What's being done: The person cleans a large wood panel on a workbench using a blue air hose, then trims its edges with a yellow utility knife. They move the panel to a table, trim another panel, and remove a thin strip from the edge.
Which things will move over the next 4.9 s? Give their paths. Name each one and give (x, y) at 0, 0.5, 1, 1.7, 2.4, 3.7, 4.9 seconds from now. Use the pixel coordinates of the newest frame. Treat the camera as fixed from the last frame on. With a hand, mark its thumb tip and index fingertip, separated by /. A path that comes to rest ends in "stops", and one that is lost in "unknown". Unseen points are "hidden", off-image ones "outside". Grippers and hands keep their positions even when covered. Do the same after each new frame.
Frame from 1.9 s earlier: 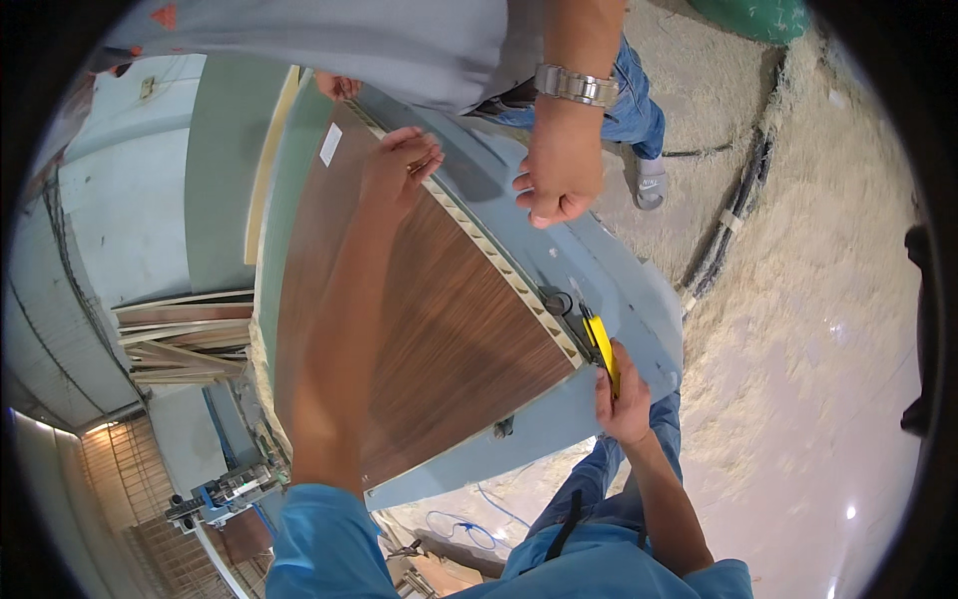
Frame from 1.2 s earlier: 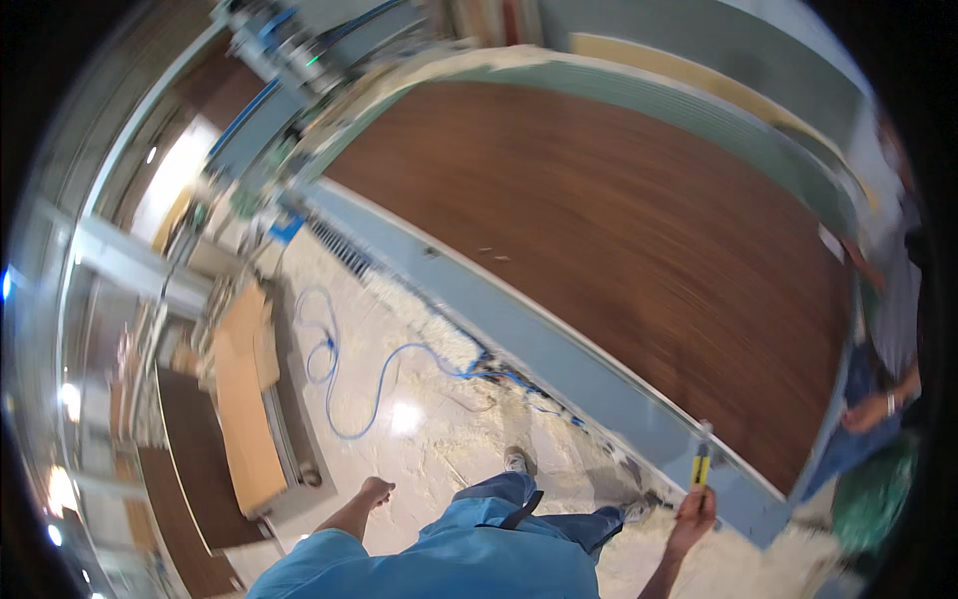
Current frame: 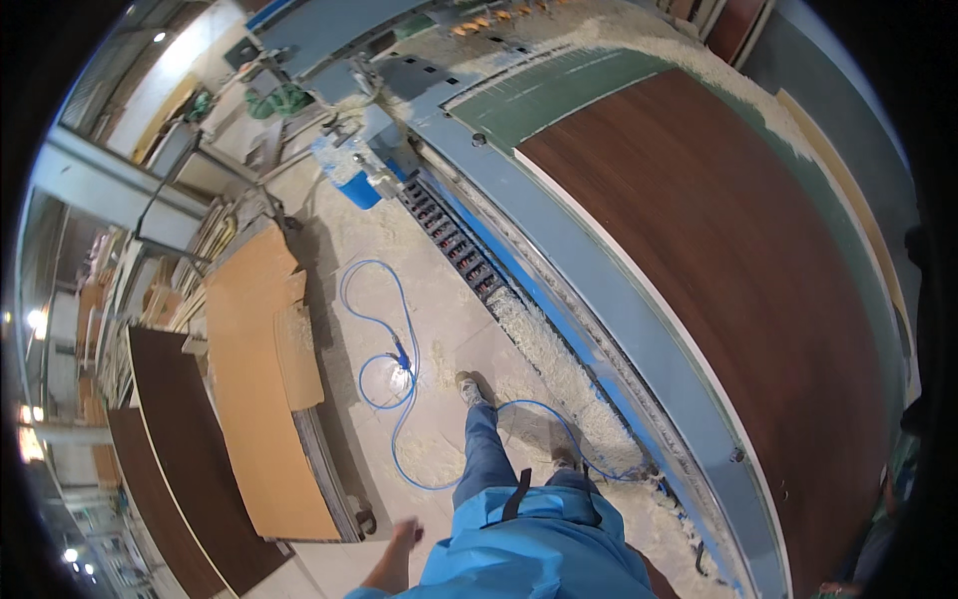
large brown wood panel: (756, 270) (756, 270) (734, 249) (764, 285) (702, 338) (626, 595) outside
left hand: (415, 517)/(418, 522) (536, 153)/(539, 155) (554, 154)/(548, 158) (561, 133)/(554, 149) (468, 241)/(463, 260) (468, 438)/(473, 456) outside
right hand: (617, 544)/(614, 549) (524, 462)/(518, 467) (439, 444)/(424, 445) (455, 317)/(451, 323) (477, 343)/(488, 312) outside/(419, 598) outside

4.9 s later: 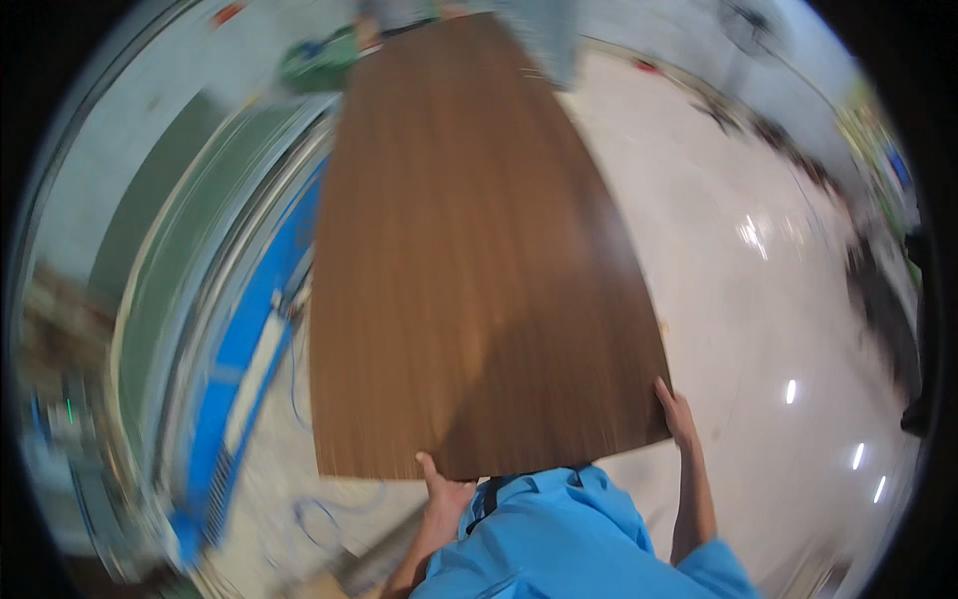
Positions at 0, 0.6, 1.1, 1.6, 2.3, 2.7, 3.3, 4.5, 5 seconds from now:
large brown wood panel: (464, 225) (485, 263) (557, 300) (673, 348) (747, 420) (773, 469) (771, 550) outside outside
left hand: (412, 450)/(450, 435) (485, 466)/(511, 450) (610, 534)/(617, 512) (722, 528)/(717, 519) (778, 565)/(773, 556) outside/(784, 590) outside outside outside
right hand: (657, 383)/(649, 392) (674, 383)/(661, 391) (753, 430)/(738, 431) (796, 458)/(782, 454) (829, 505)/(819, 501) (833, 536)/(823, 532) outside outside outside

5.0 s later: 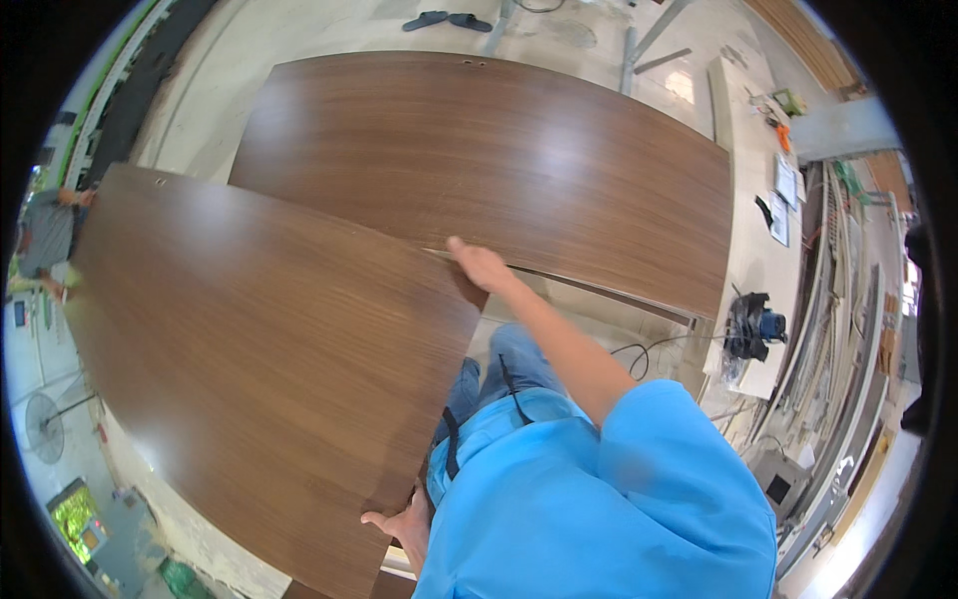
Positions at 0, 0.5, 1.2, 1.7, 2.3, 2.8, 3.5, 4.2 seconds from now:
large brown wood panel: (254, 344) (373, 293) (490, 283) (569, 225) (596, 180) (479, 126) stops
left hand: (354, 508)/(377, 486) (470, 482)/(488, 443) (579, 452)/(596, 419) (727, 401)/(723, 400) (634, 517)/(625, 521) (660, 483)/(651, 490) (631, 463)/(635, 459) (541, 448)/(545, 444)
right hand: (453, 242)/(463, 254) (565, 394)/(563, 402) (625, 393)/(617, 399) (687, 297)/(680, 298) (729, 216)/(719, 217) (729, 240)/(732, 240) (687, 300)/(683, 301) (661, 376)/(659, 379)

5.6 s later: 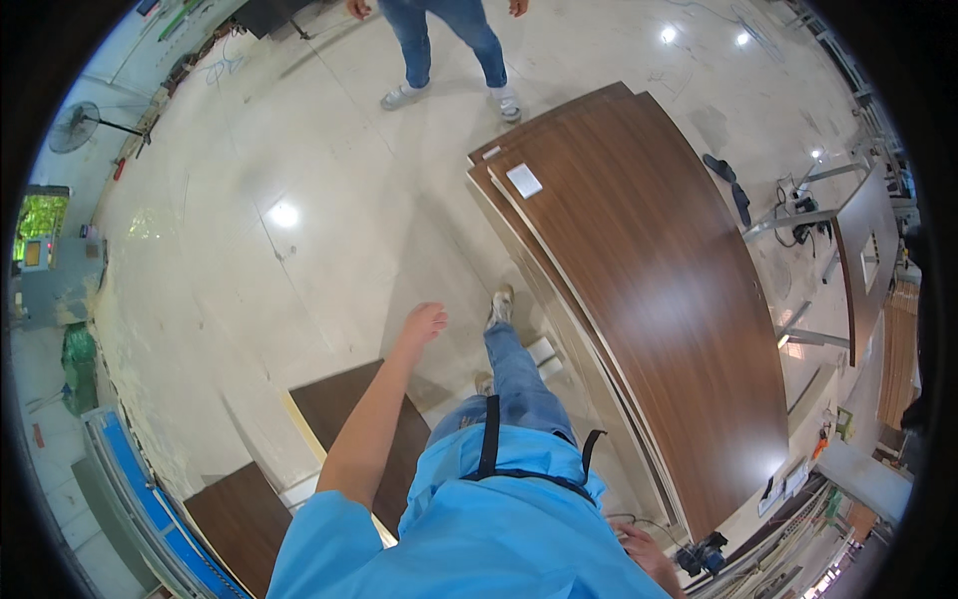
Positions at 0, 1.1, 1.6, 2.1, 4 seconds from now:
large brown wood panel: (666, 277) (628, 268) (644, 257) stops
yellow utility knife: hidden (515, 426) (528, 333) (487, 229) (594, 351)
left hand: (438, 304)/(442, 309) (507, 177)/(501, 181) (453, 188)/(449, 191) (299, 407)/(276, 394) (356, 506)/(323, 502)
right hand: (622, 534)/(609, 532) (527, 415)/(523, 422) (522, 345)/(522, 346) (489, 231)/(503, 238) (602, 359)/(599, 351)

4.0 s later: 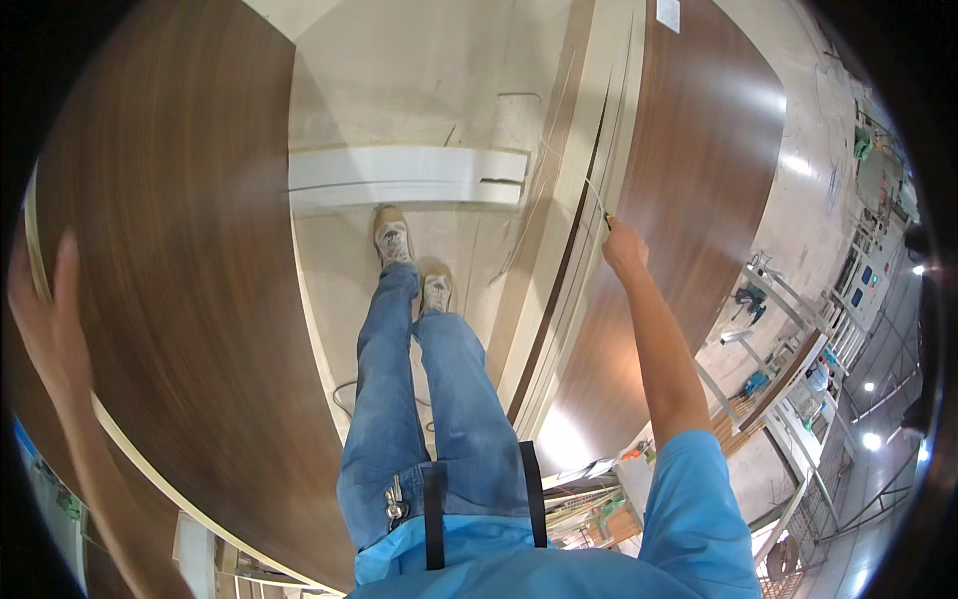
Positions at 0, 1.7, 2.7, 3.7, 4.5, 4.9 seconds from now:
yellow utility knife: (609, 220) (532, 436) (528, 471) (526, 438) (523, 434) (516, 447)
right hand: (616, 237)/(611, 225) (531, 442)/(532, 435) (534, 469)/(528, 464) (527, 449)/(529, 434) (525, 447)/(526, 431) (517, 459)/(518, 445)

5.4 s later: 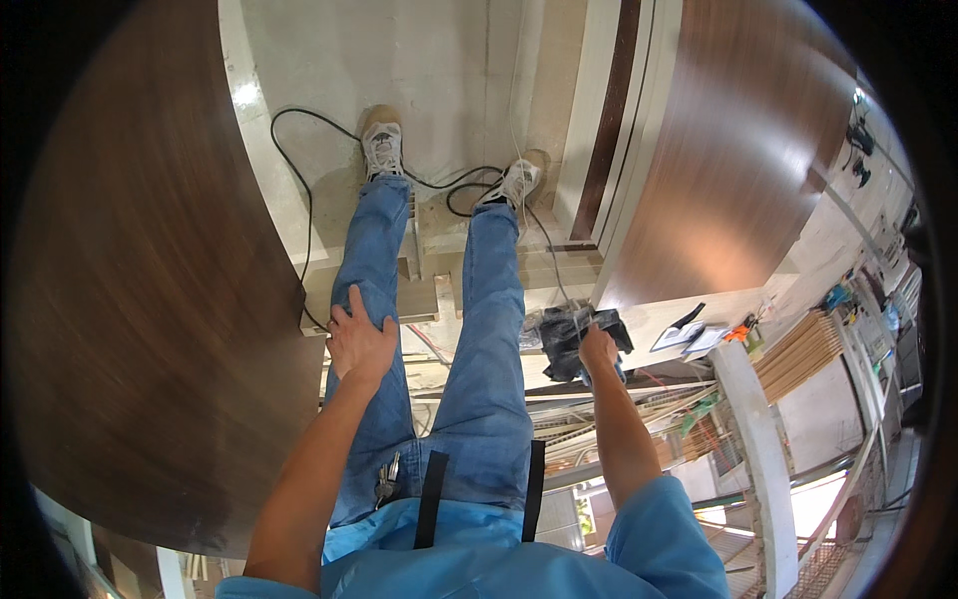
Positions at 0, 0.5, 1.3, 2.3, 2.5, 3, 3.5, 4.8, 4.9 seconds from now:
yellow utility knife: (585, 328) (529, 346) (576, 321) (657, 292) (672, 293) (692, 283) (700, 283) (730, 283) (727, 288)
left hand: (387, 322)/(349, 290) (362, 294)/(343, 246) (731, 250)/(749, 234) (707, 245)/(729, 235) stops
right hand: (590, 334)/(591, 324) (527, 355)/(522, 349) (573, 325)/(576, 322) (659, 300)/(656, 283) (672, 301)/(671, 286) (692, 289)/(692, 278) (699, 289)/(700, 280) (728, 285)/(728, 284) (727, 291)/(728, 286)

